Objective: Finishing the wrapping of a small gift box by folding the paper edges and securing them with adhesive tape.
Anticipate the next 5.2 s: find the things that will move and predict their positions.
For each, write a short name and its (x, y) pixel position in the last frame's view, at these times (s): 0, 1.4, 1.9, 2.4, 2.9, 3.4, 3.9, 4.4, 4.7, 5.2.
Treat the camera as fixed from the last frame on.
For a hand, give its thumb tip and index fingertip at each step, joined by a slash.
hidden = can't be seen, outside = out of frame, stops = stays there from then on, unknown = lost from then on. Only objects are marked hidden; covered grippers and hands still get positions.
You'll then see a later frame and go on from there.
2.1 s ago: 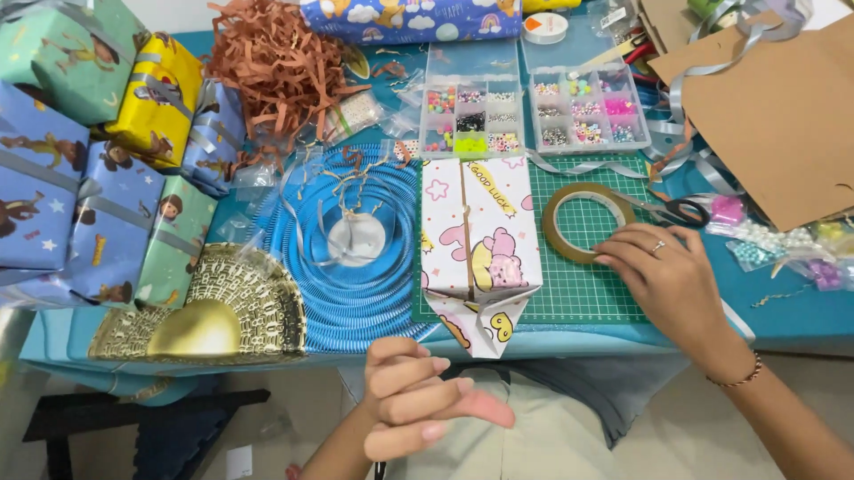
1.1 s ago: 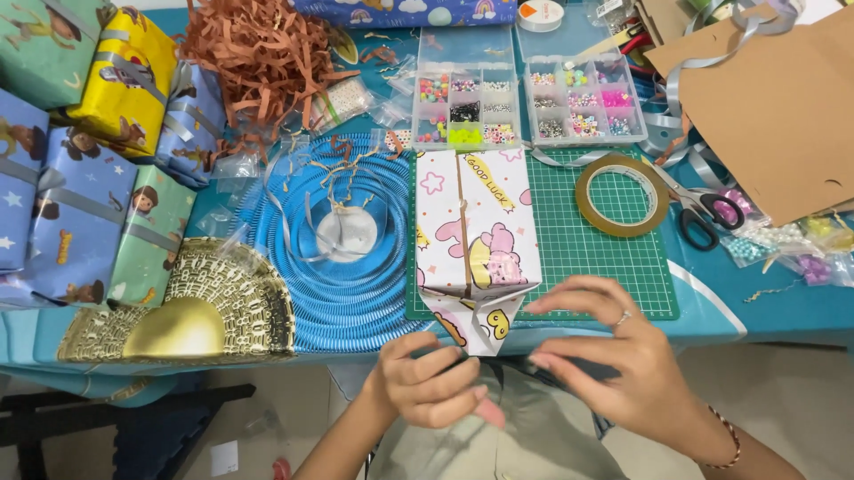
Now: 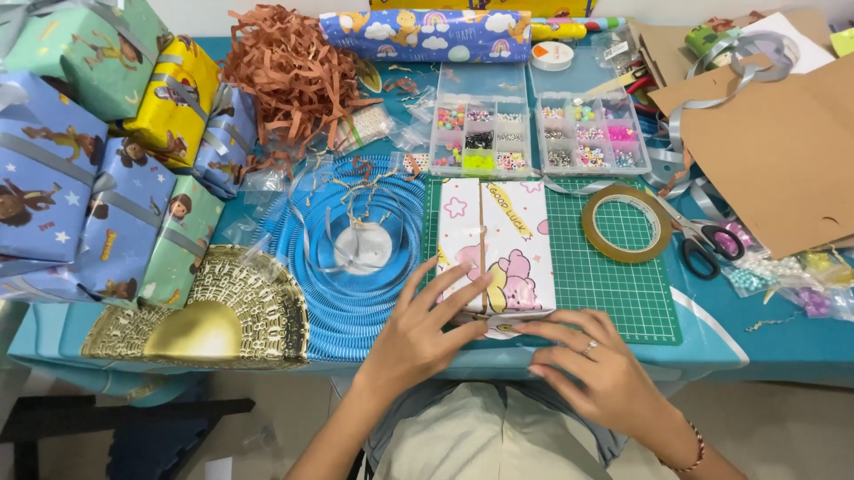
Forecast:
gift box in white cartoon paper: (495, 251) (514, 270) (511, 269) stops
left hand: (482, 321)/(478, 328) (506, 328)/(504, 312) (489, 321)/(509, 310) (493, 324)/(507, 308) (502, 325)/(504, 305) (502, 324)/(501, 306) (502, 325)/(496, 306) (498, 324)/(497, 306) (498, 327)/(497, 306) (435, 284)/(434, 245)
right hand: (534, 369)/(534, 366) (524, 356)/(531, 353) (521, 337)/(532, 350) (521, 332)/(532, 352) (523, 332)/(527, 342) (523, 337)/(527, 339) (572, 332)/(591, 323) (524, 331)/(559, 298) (521, 340)/(547, 315) (594, 287)/(591, 243)

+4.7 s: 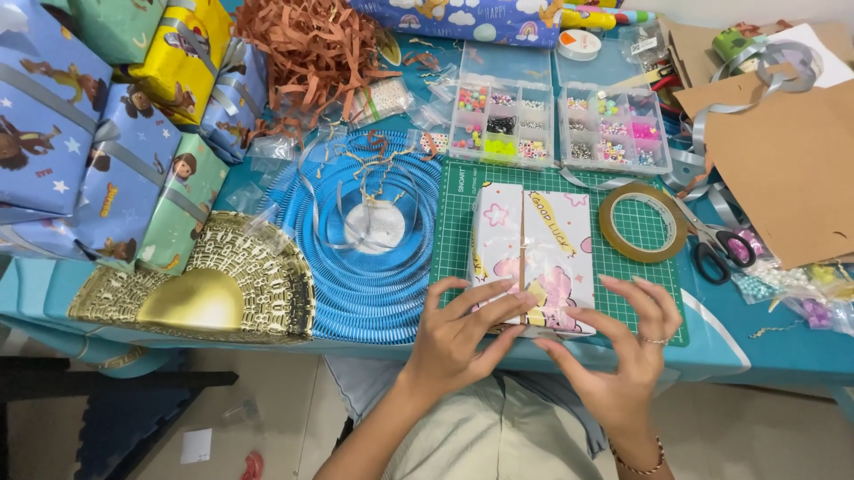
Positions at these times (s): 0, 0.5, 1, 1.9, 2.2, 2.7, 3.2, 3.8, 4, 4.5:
gift box in white cartoon paper: (532, 260) (538, 259) (574, 253) (533, 266) (528, 264) (525, 256) stops
silver ribbon length: (343, 213) (343, 213) (343, 213) (343, 213) (343, 213) (343, 213) (364, 255) (443, 354) (463, 323) (526, 258)
beige twine scrap: (374, 164) (374, 164) (374, 164) (374, 164) (374, 164) (374, 164) (381, 191) (462, 392) (527, 407) (527, 407)
left hand: (522, 320)/(526, 298) (465, 271)/(461, 231) (476, 287)/(470, 228) (509, 349)/(510, 292) (494, 342)/(509, 291) (463, 325)/(461, 254) (390, 332)/(391, 328) (305, 335)/(304, 330) (265, 298)/(260, 296) (303, 266)/(303, 268)
right hand: (543, 334)/(574, 311) (628, 286)/(623, 241) (662, 312)/(654, 259) (561, 348)/(568, 302) (561, 336)/(567, 302) (551, 328)/(567, 290) (595, 364)/(596, 315) (600, 386)/(575, 381) (691, 339)/(659, 340) (767, 262)/(757, 268)

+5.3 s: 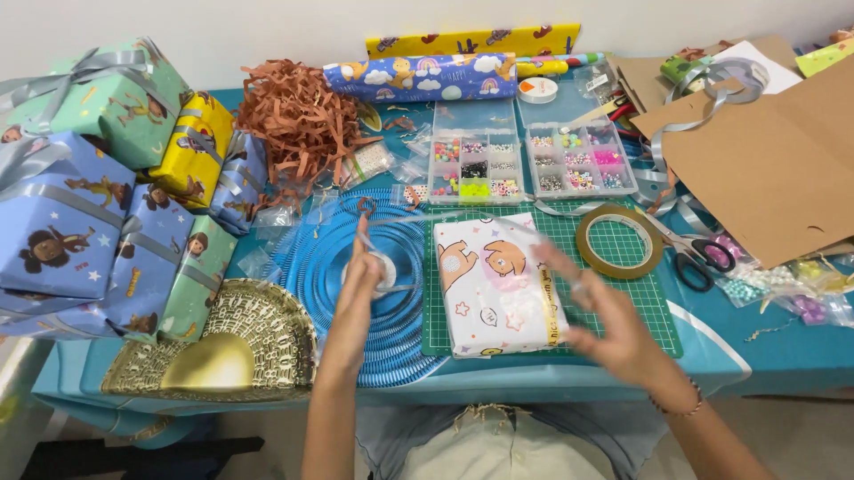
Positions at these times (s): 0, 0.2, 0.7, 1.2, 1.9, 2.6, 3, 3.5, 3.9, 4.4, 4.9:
gift box in white cartoon paper: (499, 284) (502, 283) (555, 313) (656, 257) (524, 293) (517, 294) stops
silver ribbon length: (447, 219) (422, 226) (402, 229) (470, 288) (412, 310) (434, 295) (436, 295) (433, 274) (425, 254) (466, 246) (519, 265)
left hand: (371, 259)/(385, 277) (382, 268)/(383, 291) (338, 237)/(354, 259) (374, 278)/(381, 301) (334, 305)/(349, 327) (360, 266)/(422, 277) (336, 272)/(415, 279) (403, 271)/(450, 271) (436, 261)/(451, 253) (463, 249)/(482, 247) (518, 253)/(506, 197)
right hand: (559, 321)/(545, 265) (519, 352)/(542, 317) (643, 331)/(609, 277) (668, 322)/(672, 254) (550, 357)/(563, 314) (644, 281)/(630, 309) (625, 332)/(635, 318) (608, 338)/(608, 355) (642, 289)/(605, 301) (639, 265)/(610, 250) (523, 266)/(517, 281)

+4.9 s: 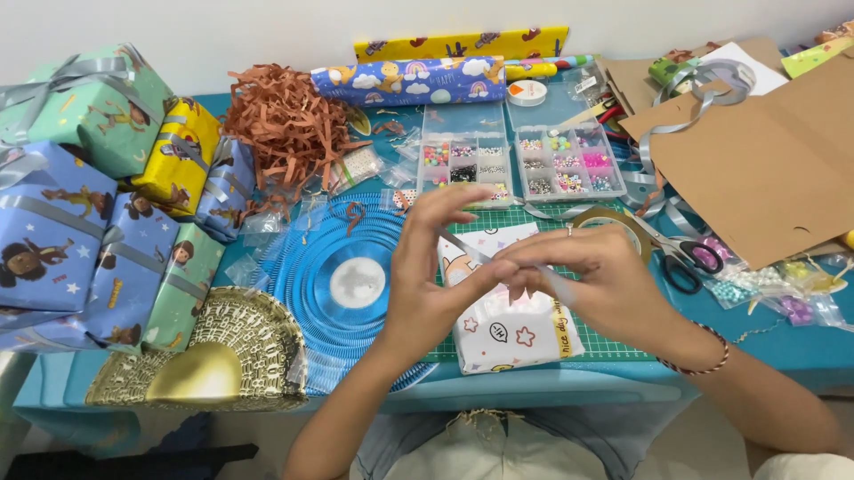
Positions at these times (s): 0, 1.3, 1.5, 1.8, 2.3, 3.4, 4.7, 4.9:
silver ribbon length: (504, 269) (498, 282) (508, 292) (506, 296) (513, 303) (517, 289) (510, 284) (507, 281)
left hand: (503, 258)/(491, 200) (427, 273)/(434, 286) (426, 283)/(441, 305) (448, 286)/(462, 313) (473, 312)/(457, 327) (502, 278)/(503, 283) (490, 284)/(501, 276) (492, 290)/(500, 279)
right hand: (511, 270)/(505, 285) (590, 268)/(568, 270) (593, 283)/(576, 278) (631, 284)/(572, 284) (559, 301)/(588, 304) (549, 297)/(542, 307) (530, 292)/(521, 283) (536, 282)/(519, 271)

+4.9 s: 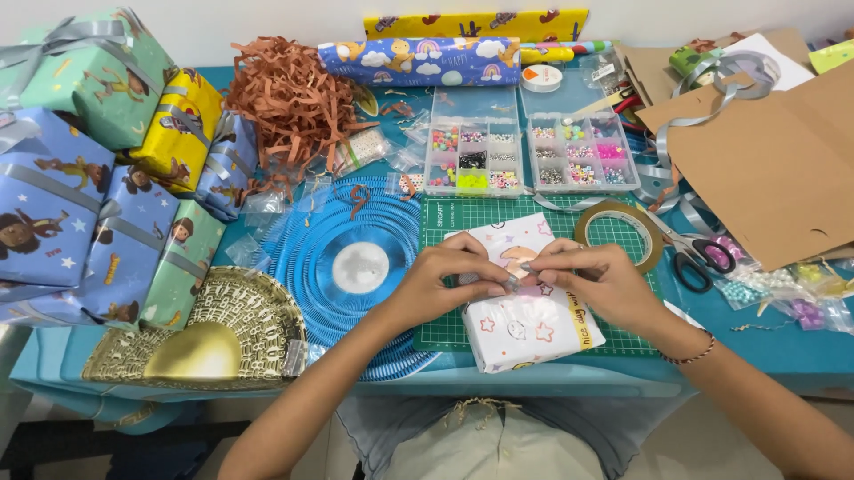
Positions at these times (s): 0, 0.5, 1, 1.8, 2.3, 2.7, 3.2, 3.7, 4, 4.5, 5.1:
silver ribbon length: (516, 280) (517, 277) (513, 281) (511, 277) (510, 273) (507, 272) (513, 267) (509, 263) (507, 266) (509, 270) (514, 277)
left hand: (501, 288)/(509, 277) (512, 292)/(504, 271) (512, 295)/(500, 225) (507, 286)/(505, 237) (508, 282)/(500, 238) (501, 261)/(502, 232) (500, 267)/(510, 234) (505, 265)/(511, 226) (499, 266)/(506, 221) (491, 259)/(508, 236) (491, 248)/(502, 223)
right hand: (545, 281)/(529, 270) (535, 281)/(525, 261) (523, 284)/(514, 273) (523, 277)/(514, 267) (536, 285)/(517, 280) (537, 287)/(522, 282) (539, 276)/(525, 273) (534, 274)/(521, 270) (538, 276)/(519, 272) (549, 302)/(529, 286) (565, 326)/(528, 313)

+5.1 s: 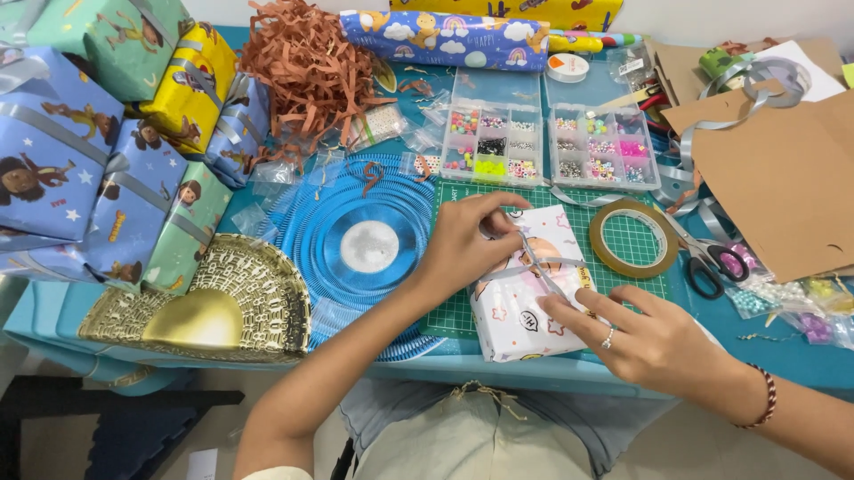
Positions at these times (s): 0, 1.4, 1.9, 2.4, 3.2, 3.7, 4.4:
gift box in white cartoon paper: (528, 283) (525, 285) (523, 286) (525, 284) (403, 263) (523, 229) (518, 235)
silver ribbon length: (536, 265) (534, 286) (534, 286) (531, 280) (405, 270) (557, 227) (538, 222)
small bag of white beads: (376, 125) (376, 125) (376, 125) (376, 125) (376, 125) (376, 125) (417, 102)
left hand: (514, 234)/(528, 210) (524, 379)/(529, 315) (506, 374)/(528, 333) (521, 364)/(527, 317) (373, 371)/(346, 287) (306, 177)/(282, 143) (315, 138)/(325, 127)
right hand: (585, 319)/(550, 302) (576, 369)/(582, 324) (585, 350)/(578, 331) (553, 357)/(572, 329) (438, 338)/(451, 308) (556, 316)/(599, 279) (553, 312)/(585, 266)

